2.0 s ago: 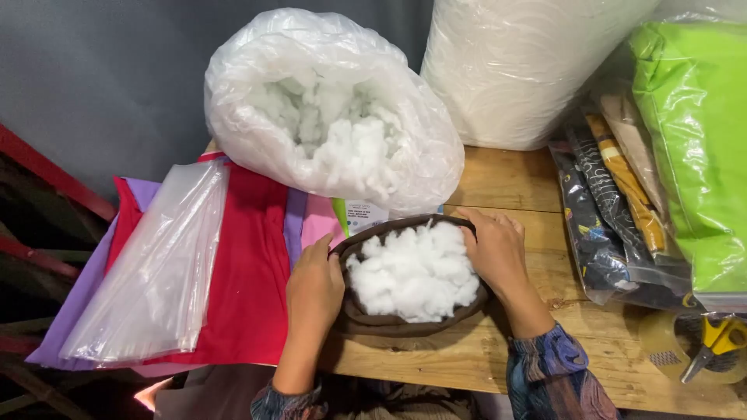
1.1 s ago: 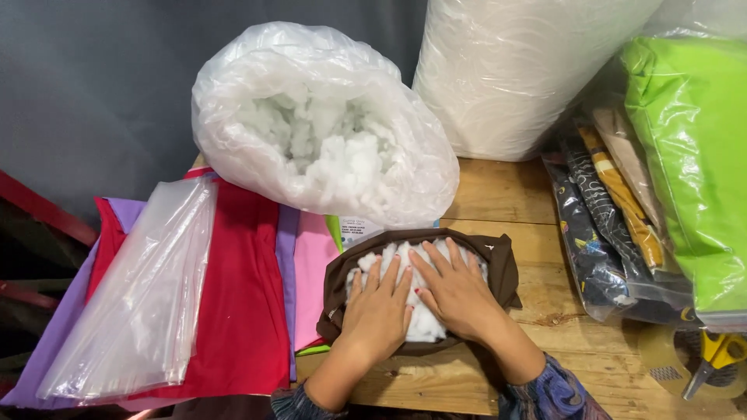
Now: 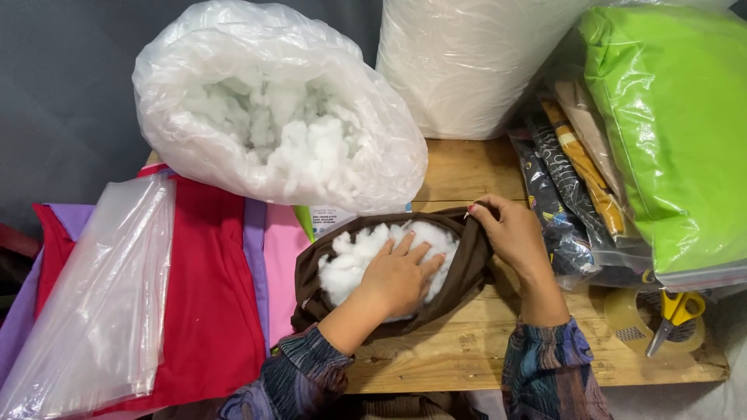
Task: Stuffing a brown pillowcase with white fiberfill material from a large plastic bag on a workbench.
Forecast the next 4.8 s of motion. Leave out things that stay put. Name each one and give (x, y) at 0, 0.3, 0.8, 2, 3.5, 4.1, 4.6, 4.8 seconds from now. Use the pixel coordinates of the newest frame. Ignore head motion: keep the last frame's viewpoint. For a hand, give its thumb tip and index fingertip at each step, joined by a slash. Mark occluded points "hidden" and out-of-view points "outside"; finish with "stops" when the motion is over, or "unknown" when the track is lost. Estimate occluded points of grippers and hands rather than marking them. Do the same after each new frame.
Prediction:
handful of white fiberfill: (310, 152) (310, 152) (310, 152) (310, 152) (310, 152) (318, 142) (338, 143) (368, 146)
left hand: (428, 284)/(442, 258) (415, 294)/(436, 258) (313, 252)/(316, 233) (417, 272)/(424, 245) (398, 299)/(390, 253) (320, 170)/(307, 132) (303, 149)/(312, 129) (344, 152)/(347, 135)
right hand: (472, 206)/(470, 205) (482, 198)/(480, 199) (355, 266)/(348, 240) (449, 207)/(452, 188) (406, 298)/(399, 250) (330, 189)/(319, 136) (366, 149)/(359, 122) (395, 151)/(393, 120)

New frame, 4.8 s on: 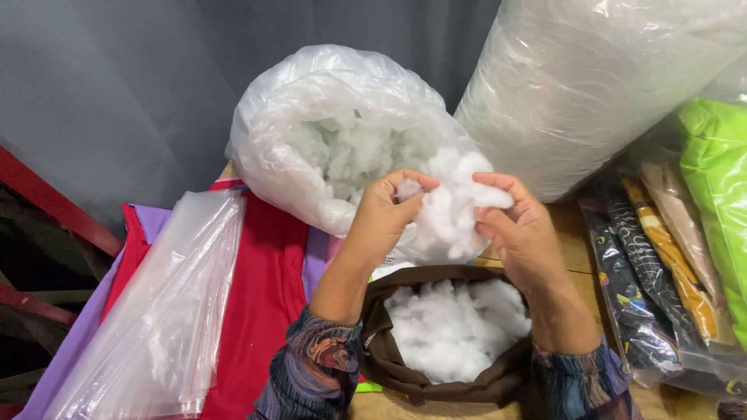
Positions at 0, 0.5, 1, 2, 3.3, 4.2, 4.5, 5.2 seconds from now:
handful of white fiberfill: (451, 202) (461, 220) (467, 211) (471, 213) (464, 291) (455, 288) (444, 283) (441, 290)
left hand: (426, 205)/(430, 188) (445, 200)/(448, 196) (449, 259)/(438, 232) (457, 195)/(458, 196) (488, 288)/(507, 260) (486, 249)/(490, 263) (475, 251)/(452, 262) (469, 268)/(457, 252)
right hand: (477, 212)/(478, 180) (464, 216)/(471, 194) (481, 211)/(490, 188) (446, 234)/(450, 212) (490, 268)/(473, 245) (519, 271)/(506, 237) (512, 265)/(505, 263) (484, 287)/(477, 253)

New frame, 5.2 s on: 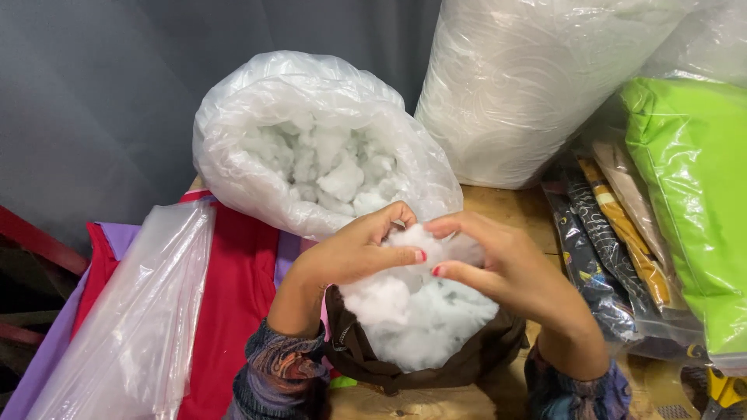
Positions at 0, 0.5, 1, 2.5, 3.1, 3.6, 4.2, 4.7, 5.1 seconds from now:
handful of white fiberfill: (397, 278) (367, 279) (356, 279) (400, 297) (413, 310) (415, 316) (398, 291) (412, 293) (428, 297)
left hand: (422, 255)/(412, 241) (402, 252)/(403, 247) (389, 246)/(390, 239) (424, 263)/(420, 270) (430, 286)/(429, 274) (424, 313)/(429, 301) (400, 268)/(399, 257) (416, 273)/(413, 261) (441, 312)/(444, 275)
right hand: (435, 271)/(427, 239) (522, 241)/(512, 234) (505, 308)/(491, 291) (458, 281)/(452, 273) (444, 300)/(439, 269) (503, 264)/(510, 253) (505, 269)/(492, 262) (440, 338)/(456, 291) (446, 306)/(436, 294)

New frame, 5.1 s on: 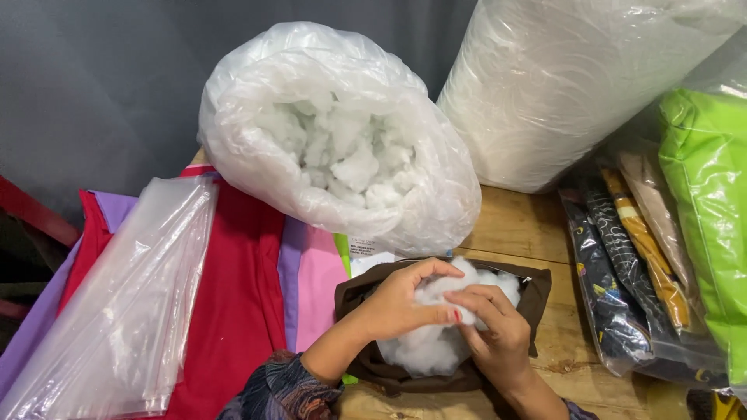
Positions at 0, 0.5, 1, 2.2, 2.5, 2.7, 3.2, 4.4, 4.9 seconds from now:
handful of white fiberfill: (441, 299) (417, 299) (421, 315) (423, 307) (417, 304) (384, 296) (389, 308) (358, 278) (393, 324)
left hand: (457, 317)/(460, 277) (432, 285)/(434, 275) (403, 305)/(416, 302) (429, 311)/(449, 282) (419, 301)/(432, 287) (395, 278)/(399, 261) (403, 291)/(412, 272) (367, 251)/(375, 205) (411, 314)/(440, 285)
right hand: (458, 309)/(450, 296) (528, 274)/(538, 267) (467, 315)/(459, 303) (491, 295)/(488, 287) (518, 281)/(517, 274) (551, 268)/(552, 258) (474, 314)/(456, 295) (474, 300)/(470, 291) (405, 356)/(394, 341)

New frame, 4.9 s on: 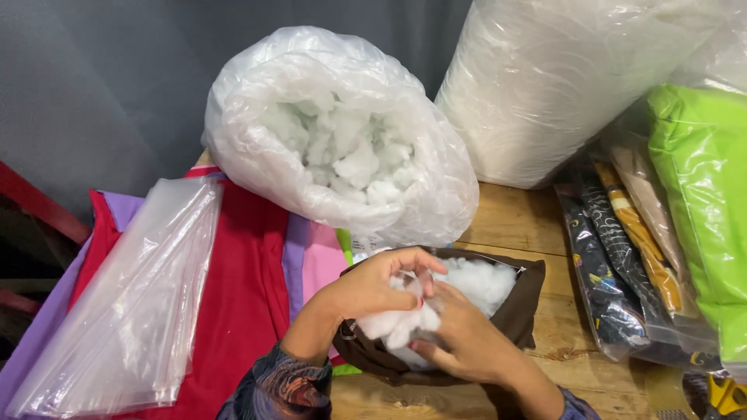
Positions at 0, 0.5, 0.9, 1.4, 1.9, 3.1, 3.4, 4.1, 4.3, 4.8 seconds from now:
handful of white fiberfill: (399, 313) (379, 311) (391, 294) (416, 299) (428, 302) (422, 294) (444, 295) (457, 283) (453, 284) (451, 297)
left hand: (417, 303)/(444, 275) (376, 301)/(389, 300) (403, 270)/(411, 261) (441, 298)/(444, 268) (441, 299)/(444, 290) (432, 265)/(443, 262) (446, 298)/(462, 266) (443, 297)/(450, 255) (435, 296)/(458, 262) (454, 307)/(468, 281)
right hand: (411, 344)/(400, 329) (451, 311)/(448, 293) (424, 325)/(420, 310) (434, 318)/(436, 303) (469, 295)/(460, 282) (420, 356)/(429, 317) (458, 305)/(463, 298) (519, 284)/(536, 267) (489, 287)/(486, 281) (458, 307)/(454, 292)

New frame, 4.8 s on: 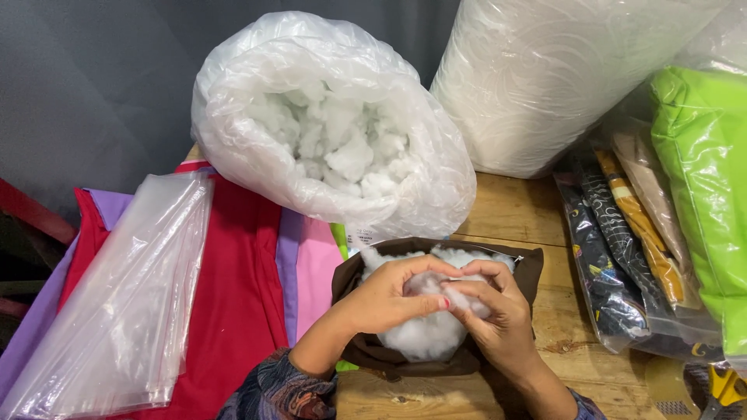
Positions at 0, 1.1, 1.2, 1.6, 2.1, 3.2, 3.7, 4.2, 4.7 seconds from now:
small tuft of white fiberfill: hidden hidden hidden hidden hidden hidden (481, 288) (504, 284) (456, 286)
left hand: (446, 301)/(461, 275) (417, 341)/(410, 301) (428, 341)/(439, 305) (377, 245)/(362, 231) (446, 305)/(452, 279) (403, 335)/(420, 291) (451, 332)/(443, 273) (448, 321)/(447, 272) (454, 304)/(453, 272)
right hand: (451, 301)/(448, 286) (473, 291)/(477, 283) (471, 292)/(471, 275) (466, 289)/(467, 263) (449, 311)/(443, 310) (425, 338)/(418, 313) (462, 292)/(460, 282) (490, 288)/(477, 257) (459, 303)/(463, 258)

